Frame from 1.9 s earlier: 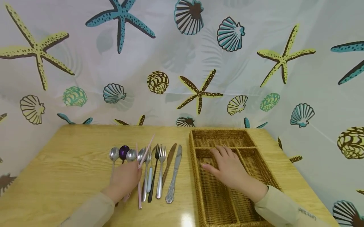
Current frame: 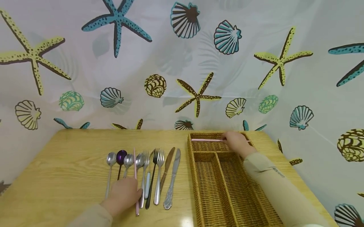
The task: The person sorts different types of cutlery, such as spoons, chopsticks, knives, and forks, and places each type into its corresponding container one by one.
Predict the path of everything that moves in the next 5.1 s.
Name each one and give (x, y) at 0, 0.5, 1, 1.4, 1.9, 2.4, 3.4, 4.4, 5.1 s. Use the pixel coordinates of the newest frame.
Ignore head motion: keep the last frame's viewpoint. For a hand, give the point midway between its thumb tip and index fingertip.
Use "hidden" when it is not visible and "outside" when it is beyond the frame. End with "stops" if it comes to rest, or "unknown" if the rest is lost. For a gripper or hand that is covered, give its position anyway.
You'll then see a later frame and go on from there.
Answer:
pink chopstick: (221, 141) (217, 141) (212, 146) (212, 148) (213, 154) stops
pink chopstick: (136, 178) (136, 178) (132, 176) (131, 176) (131, 165) (147, 160) (184, 159) (212, 143) (216, 144)
left hand: (140, 188) (139, 188) (138, 187) (138, 185) (138, 172) (151, 158) (172, 155) (115, 174) (112, 183)
right hand: (221, 140) (220, 144) (219, 147) (220, 146) (218, 138) (198, 136) (189, 150) (210, 142) (215, 144)

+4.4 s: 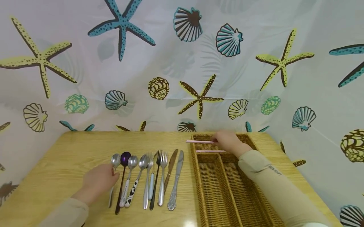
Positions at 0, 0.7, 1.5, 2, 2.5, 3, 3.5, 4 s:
pink chopstick: (216, 143) (221, 145) (218, 149) (223, 150) stops
all-silver spoon: (114, 176) (114, 176) (113, 176) (112, 176) (110, 176) (132, 170) (157, 166) (180, 169)
left hand: (119, 175) (116, 184) (120, 183) (117, 181) (117, 178) (138, 174) (162, 173) (183, 174)
right hand: (213, 144) (218, 145) (219, 149) (219, 146) (218, 145) (208, 147) (195, 153) (183, 160)

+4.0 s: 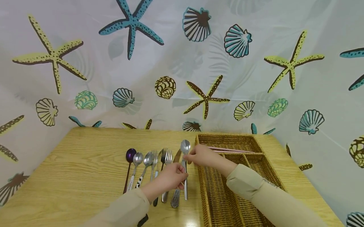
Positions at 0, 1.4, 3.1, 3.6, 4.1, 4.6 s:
all-silver spoon: (185, 167) (254, 173) hidden (256, 174) stops
purple spoon: (127, 175) (127, 175) (127, 172) (133, 168) (153, 167) (181, 167)
left hand: (188, 172) (127, 175) (131, 174) (139, 168) (160, 168) (185, 169)
right hand: (187, 159) (246, 166) unknown

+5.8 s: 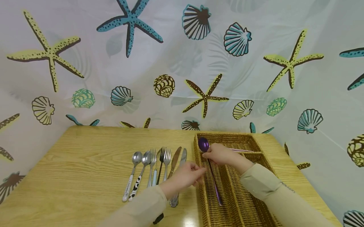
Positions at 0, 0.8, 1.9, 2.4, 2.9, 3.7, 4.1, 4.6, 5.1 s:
purple spoon: (210, 168) (249, 170) hidden hidden hidden (254, 170) stops
white-handled spoon: (132, 175) (132, 175) (134, 174) (133, 173) (133, 170) (150, 166) (163, 166) (181, 161) (189, 162)
left hand: (202, 170) (133, 174) (134, 178) (134, 176) (136, 174) (152, 167) (165, 167) (181, 163) (189, 163)
right hand: (208, 156) (241, 159) unknown

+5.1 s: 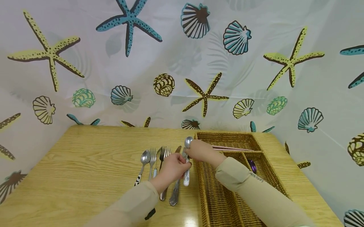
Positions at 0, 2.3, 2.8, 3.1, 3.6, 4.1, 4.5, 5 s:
white-handled spoon: (188, 161) hidden hidden (261, 186) (254, 175) stops
cow-print handled spoon: (140, 173) (141, 173) (140, 173) (140, 174) (142, 169) (151, 168) (165, 166) (176, 165)
left hand: (189, 162) (141, 180) (141, 180) (142, 179) (145, 175) (154, 173) (166, 169) (178, 169)

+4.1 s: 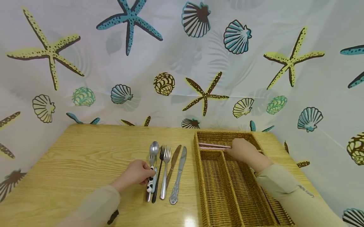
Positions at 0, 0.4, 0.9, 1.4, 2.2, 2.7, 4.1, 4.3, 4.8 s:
cow-print handled spoon: (152, 167) (165, 164) (176, 164) (189, 165) (195, 162) (231, 164) hidden hidden (262, 188)
small fork with light blue handle: (155, 176) (155, 176) (155, 176) (155, 176) (155, 176) (155, 176) (156, 170) (157, 170) (157, 168)
left hand: (154, 172) (166, 168) (178, 167) (190, 169) (193, 167) (151, 170) (157, 173) (160, 167) (158, 172)
right hand: (228, 151) (199, 151) (192, 152) (190, 155) (194, 155) (226, 156) unknown

